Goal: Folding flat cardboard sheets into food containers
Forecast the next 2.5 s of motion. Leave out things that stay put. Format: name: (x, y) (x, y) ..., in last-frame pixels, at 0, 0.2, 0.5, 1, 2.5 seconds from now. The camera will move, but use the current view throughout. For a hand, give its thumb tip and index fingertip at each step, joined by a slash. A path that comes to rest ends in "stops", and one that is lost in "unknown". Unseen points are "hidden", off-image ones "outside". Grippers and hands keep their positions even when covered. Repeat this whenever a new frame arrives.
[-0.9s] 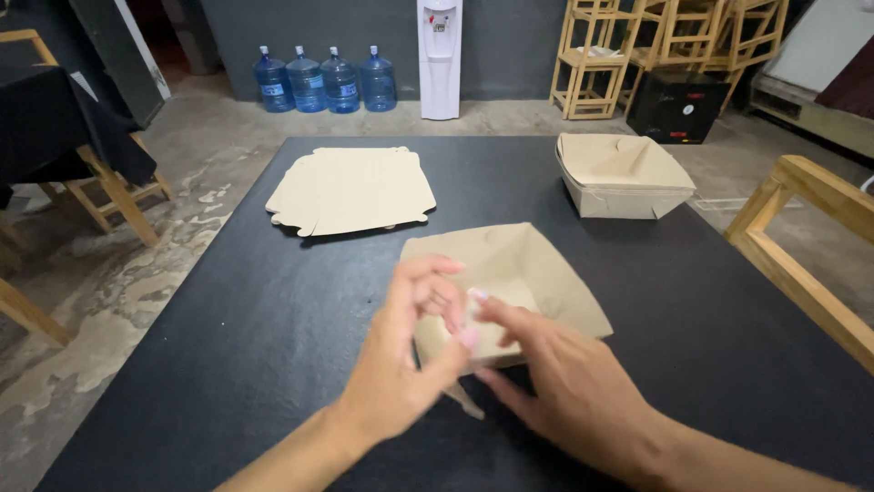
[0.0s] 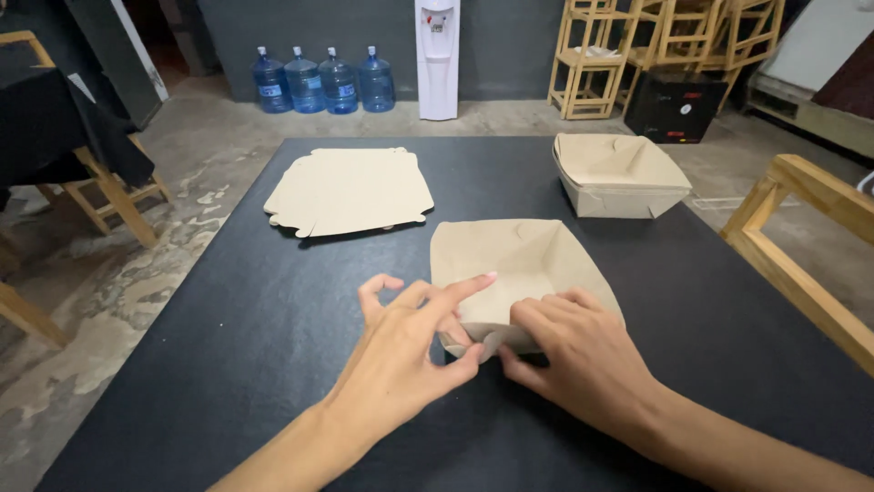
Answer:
brown cardboard food tray: (519, 284) (518, 286) (517, 281) (489, 289) (630, 142)
left hand: (484, 353)/(494, 280) (477, 358)/(492, 286) (488, 348)/(509, 302) (496, 364)/(542, 349) (494, 393)/(510, 372)
right hand: (504, 350)/(534, 346) (503, 359)/(525, 345) (494, 359)/(521, 340) (495, 385)/(485, 370) (625, 165)/(624, 175)

